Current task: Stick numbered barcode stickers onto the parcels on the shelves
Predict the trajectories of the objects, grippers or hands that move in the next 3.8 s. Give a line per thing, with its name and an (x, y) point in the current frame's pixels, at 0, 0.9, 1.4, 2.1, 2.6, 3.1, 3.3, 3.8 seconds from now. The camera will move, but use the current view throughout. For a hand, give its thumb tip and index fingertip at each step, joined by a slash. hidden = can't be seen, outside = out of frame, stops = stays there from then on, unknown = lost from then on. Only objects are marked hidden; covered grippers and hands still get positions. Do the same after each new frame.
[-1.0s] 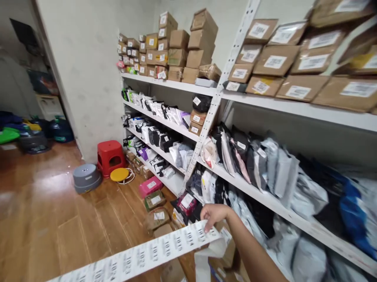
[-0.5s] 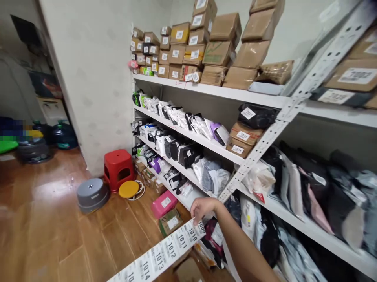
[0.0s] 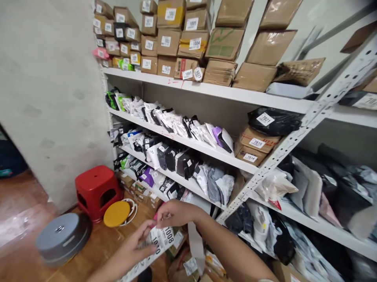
long strip of numbered barcode stickers: (156, 245) (153, 161) (166, 143) (186, 116) (196, 114) (200, 109) (199, 109) (195, 102)
barcode sticker 1008: hidden hidden hidden hidden hidden (208, 78) (217, 71) (213, 69)
left hand: (152, 247)/(153, 230) (151, 160)/(151, 161) unknown
right hand: (159, 231)/(161, 228) (163, 157)/(161, 158) unknown

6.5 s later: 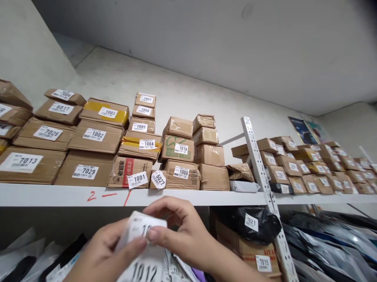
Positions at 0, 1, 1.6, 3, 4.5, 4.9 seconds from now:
long strip of numbered barcode stickers: (144, 259) (173, 225) (157, 227) (213, 242) (223, 223) (215, 223)
barcode sticker 1011: (146, 227) (181, 125) stops
barcode sticker 1012: hidden (176, 189) (160, 192) (216, 175) (220, 175) (220, 175)
barcode sticker 1013: hidden hidden hidden (212, 199) (214, 155) (216, 155)
barcode sticker 1014: hidden hidden hidden hidden (222, 181) (212, 175)
left hand: (144, 237)/(145, 234) (179, 194)/(176, 196) (161, 198)/(157, 213) (212, 202)/(206, 217) (219, 185)/(216, 192) (210, 176)/(209, 175)
right hand: (144, 234)/(144, 215) (186, 123)/(186, 124) (177, 139)/(178, 139) (220, 177)/(218, 172) (215, 153)/(216, 151) (210, 171)/(208, 171)

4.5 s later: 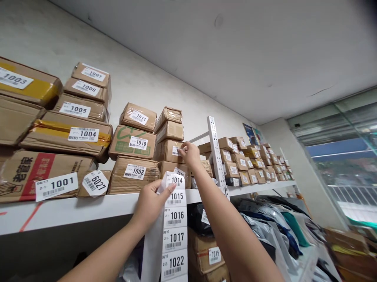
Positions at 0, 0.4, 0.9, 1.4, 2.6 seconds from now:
long strip of numbered barcode stickers: (175, 227) (164, 230) (169, 227) (157, 226) (154, 245)
barcode sticker 1014: (175, 180) (165, 173) (166, 169) (177, 129) (175, 129)
left hand: (176, 184)/(173, 191) (166, 175)/(168, 173) (174, 174)/(171, 173) (162, 193)/(163, 193) (159, 191)/(162, 197)
right hand: (179, 149)/(180, 148) (166, 168)/(166, 168) (171, 164)/(171, 165) (178, 130)/(180, 123) (162, 193)/(163, 189)

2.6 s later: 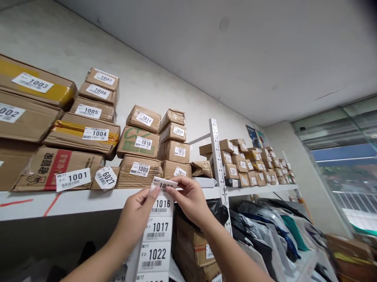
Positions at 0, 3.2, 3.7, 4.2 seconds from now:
long strip of numbered barcode stickers: (157, 233) hidden hidden (196, 247)
barcode sticker 1015: (164, 185) (175, 116) stops
right hand: (165, 189)/(166, 186) (173, 120)/(172, 120) (187, 157)/(180, 157) (197, 226)/(198, 223)

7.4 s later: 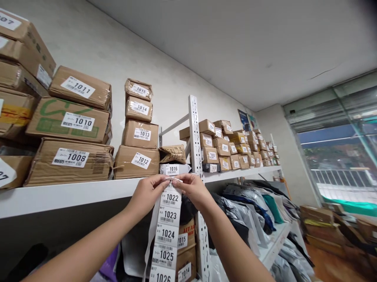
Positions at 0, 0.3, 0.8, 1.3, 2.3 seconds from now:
long strip of numbered barcode stickers: (167, 233) (166, 230) (184, 208) (183, 208) (124, 227)
brown padded paper parcel: (173, 154) (173, 154) (173, 154) (175, 155) (183, 181)
barcode sticker 1017: (172, 181) (175, 181) (180, 153) (180, 151) hidden
left hand: (170, 180)/(173, 180) (173, 181)/(174, 182) (175, 170)/(159, 179) (169, 162)/(167, 150) (167, 213)/(172, 213)
right hand: (172, 182)/(172, 181) (171, 187)/(177, 181) (183, 148)/(183, 149) (182, 149)/(183, 147) (177, 235)/(208, 191)

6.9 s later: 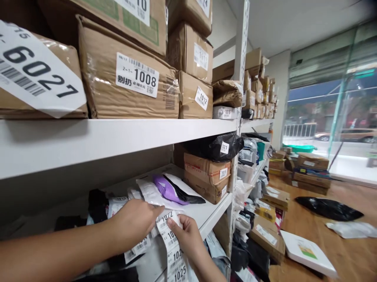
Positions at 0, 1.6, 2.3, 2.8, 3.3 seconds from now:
long strip of numbered barcode stickers: (174, 247) (192, 258) (166, 237) (164, 237) (171, 237)
barcode sticker 1022: (167, 217) (174, 220) hidden hidden hidden
barcode sticker 1023: hidden hidden (161, 206) (154, 209) (159, 197)
left hand: (155, 217)/(161, 218) (158, 224)/(167, 222) (157, 197)/(148, 212) (158, 200)/(150, 204) (148, 201)/(154, 203)
right hand: (168, 218)/(169, 229) (190, 230)/(200, 247) (162, 206)/(166, 214) (158, 201)/(166, 211) (163, 200)/(173, 211)

